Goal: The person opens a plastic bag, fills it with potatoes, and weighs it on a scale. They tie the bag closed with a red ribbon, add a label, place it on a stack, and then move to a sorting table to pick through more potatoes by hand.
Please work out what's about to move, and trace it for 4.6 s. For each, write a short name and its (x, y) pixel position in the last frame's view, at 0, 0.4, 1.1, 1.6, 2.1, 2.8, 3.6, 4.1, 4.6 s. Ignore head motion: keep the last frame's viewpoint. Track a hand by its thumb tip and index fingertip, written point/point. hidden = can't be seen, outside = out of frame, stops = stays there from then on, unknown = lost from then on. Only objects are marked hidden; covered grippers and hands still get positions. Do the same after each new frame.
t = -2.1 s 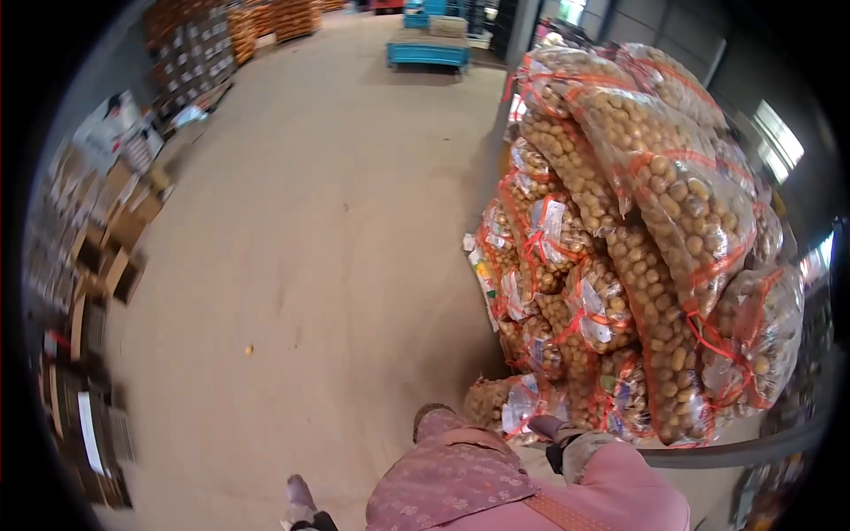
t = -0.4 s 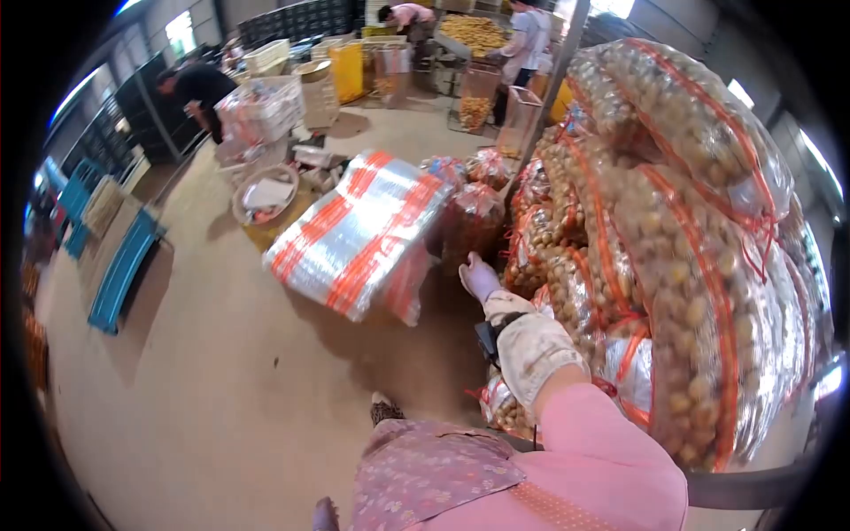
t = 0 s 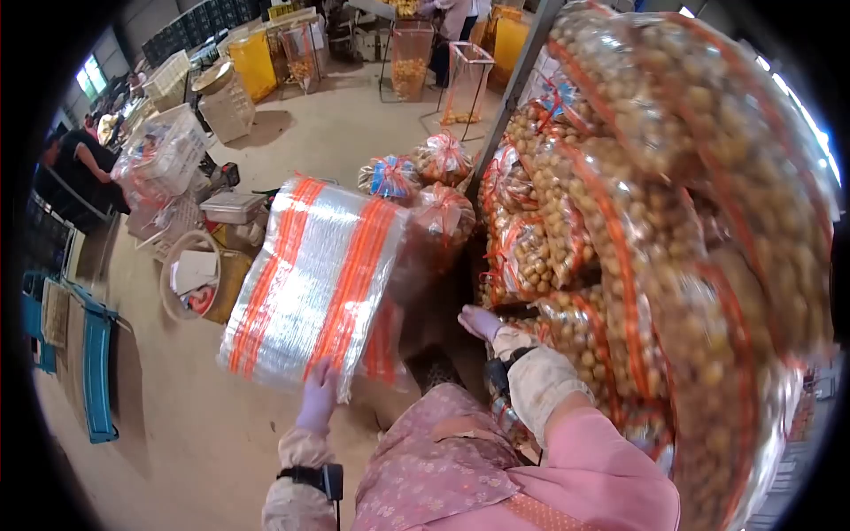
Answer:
bag of potatoes with white label and red ribbon: (438, 226) (440, 224) (441, 249) (439, 356) (437, 442) (488, 513) (613, 454) (624, 430) (624, 430)
left hand: (335, 373)/(330, 360) (432, 206)/(428, 193) (439, 234)/(439, 232) (441, 356)/(440, 353) (424, 480)/(420, 474) outside (665, 471)/(663, 468) outside outside
right hand: (456, 316)/(461, 318) (442, 210)/(451, 201) (458, 241)/(461, 236) (454, 365)/(454, 363) (449, 483)/(451, 477) outside (659, 485)/(660, 480) (618, 517)/(615, 513) (581, 516)/(580, 512)

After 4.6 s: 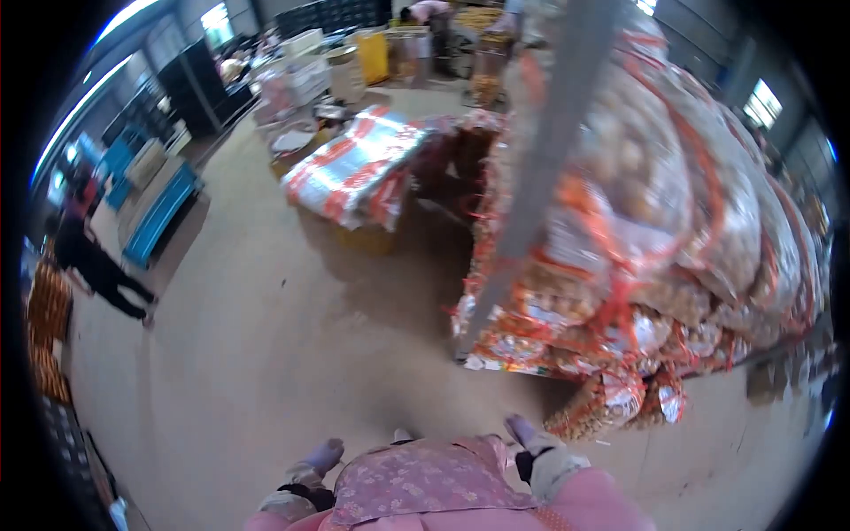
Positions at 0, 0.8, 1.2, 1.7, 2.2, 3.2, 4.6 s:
bag of potatoes with blue label and red ribbon: (438, 128) (438, 128) (438, 128) (436, 128) (436, 133) (447, 137) (413, 227)
left hand: (343, 448)/(341, 444) (279, 335)/(280, 340) (311, 160)/(312, 163) (421, 104)/(423, 103) (436, 116)/(437, 117) (439, 115)/(439, 117) (374, 192)/(377, 193)
right hand: (504, 428)/(507, 427) (358, 202)/(361, 203) (412, 147)/(414, 151) (439, 116)/(444, 119) (443, 121)/(444, 125) (449, 121)/(450, 123) (374, 207)/(380, 211)

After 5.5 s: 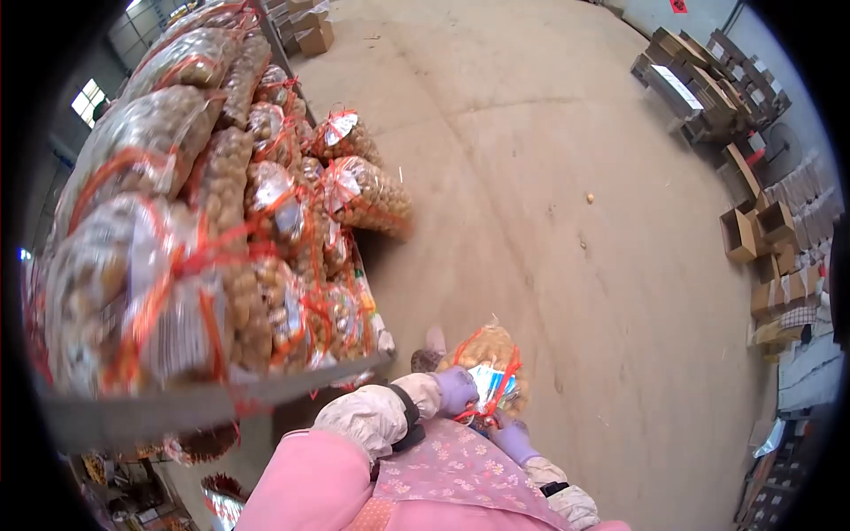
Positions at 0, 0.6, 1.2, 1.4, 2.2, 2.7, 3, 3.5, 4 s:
bag of potatoes with blue label and red ribbon: (483, 376) (388, 264) (378, 264) stops
left hand: (466, 402)/(468, 398) (340, 239)/(342, 233) (430, 415)/(428, 410) (423, 491)/(425, 492) outside (201, 521)/(199, 521) (171, 482)/(170, 481) (174, 456)/(171, 456) (178, 464)/(178, 463)
right hand: (489, 420)/(489, 409) (356, 285)/(350, 279) (493, 329)/(491, 328) (477, 372)/(478, 367) (274, 489)/(279, 484) (188, 466)/(192, 463) (173, 453)/(173, 445) (169, 444)/(167, 441) (175, 453)/(175, 448)

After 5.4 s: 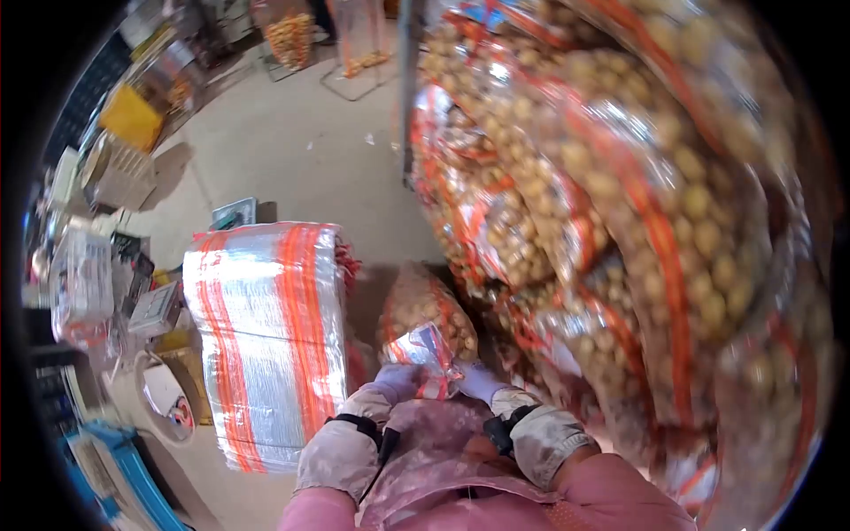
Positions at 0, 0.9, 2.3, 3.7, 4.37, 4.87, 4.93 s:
bag of potatoes with white label and red ribbon: (428, 325) (526, 523) (600, 456) hidden hidden hidden hidden
left hand: (422, 379)/(420, 373) outside outside (350, 439)/(347, 438) (344, 412)/(349, 411) (225, 204)/(229, 212) (216, 207)/(220, 216)
right hand: (450, 374)/(449, 362) outside (581, 517)/(578, 512) (329, 279)/(340, 264) (227, 196)/(242, 199) (296, 118)/(307, 120) (301, 88)/(307, 92)

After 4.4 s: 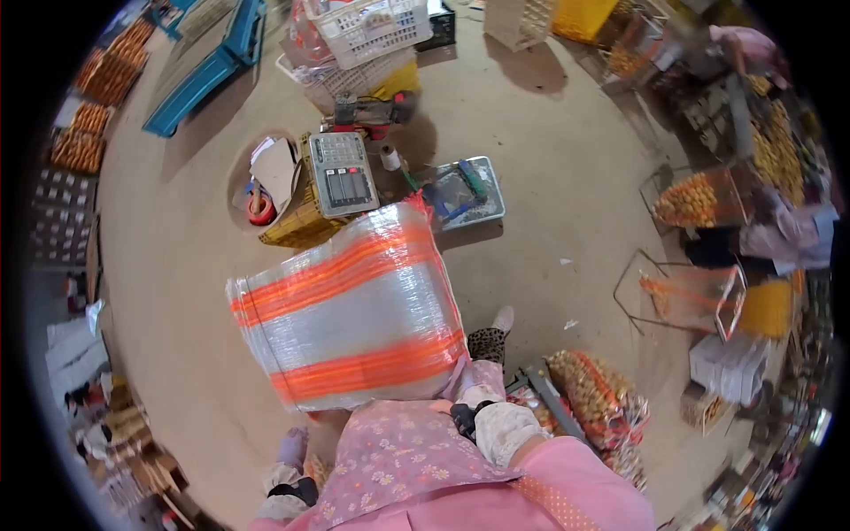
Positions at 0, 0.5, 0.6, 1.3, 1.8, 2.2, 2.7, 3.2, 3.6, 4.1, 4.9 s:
left hand: (304, 430)/(307, 427) (450, 330)/(446, 323) (450, 306)/(446, 299) (544, 124)/(542, 121) (651, 88)/(642, 89) (624, 60)/(618, 61) (722, 62)/(721, 66) (741, 94)/(739, 97) (767, 111)/(764, 116) (708, 17)/(705, 17) (756, 106)/(756, 109)
right hand: (435, 398)/(445, 377) (576, 301)/(575, 309) (613, 297)/(609, 300) (660, 300)/(652, 302) (713, 212)/(711, 217) (758, 140)/(758, 142) (764, 149)/(766, 156) (762, 152)/(765, 156) (769, 131)/(770, 133) (764, 148)/(764, 149) (772, 148)/(774, 151)

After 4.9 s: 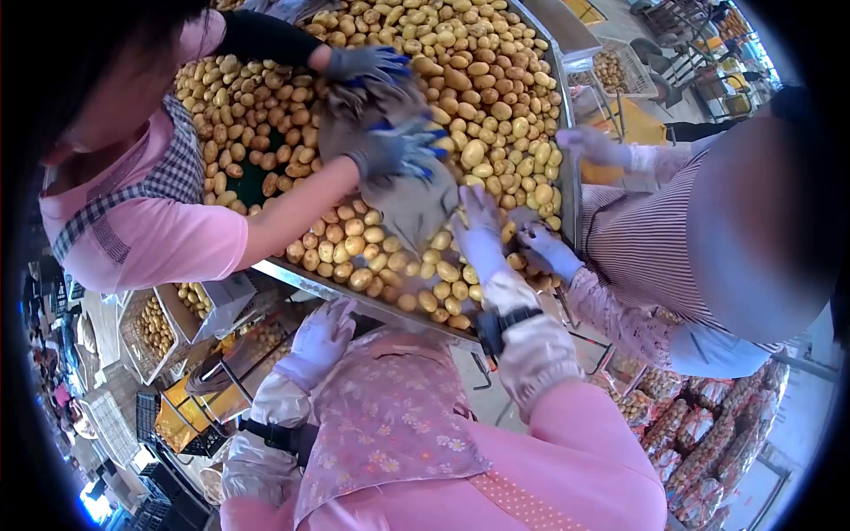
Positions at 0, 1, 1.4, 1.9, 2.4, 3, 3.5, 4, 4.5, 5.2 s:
blemished brown potato: hidden hidden hidden (394, 297) (383, 277) (395, 259) (380, 274) (373, 274) (344, 316) (313, 342)
left hand: (351, 327)/(350, 303) (347, 341)/(346, 318) (379, 284)/(407, 290) (408, 294)/(406, 290) (377, 263)/(385, 273) (368, 267)/(378, 255) (355, 271)/(369, 261) (367, 287)/(373, 256) (338, 295)/(348, 292) (306, 327)/(308, 317)
right hand: (449, 228)/(451, 206) (452, 267)/(453, 252) (401, 287)/(407, 276) (422, 219)/(422, 211) (421, 223)/(411, 204) (393, 279)/(399, 239) (373, 294)/(379, 257) (375, 294)/(380, 255) (432, 244)/(438, 217) (430, 240)/(428, 225)

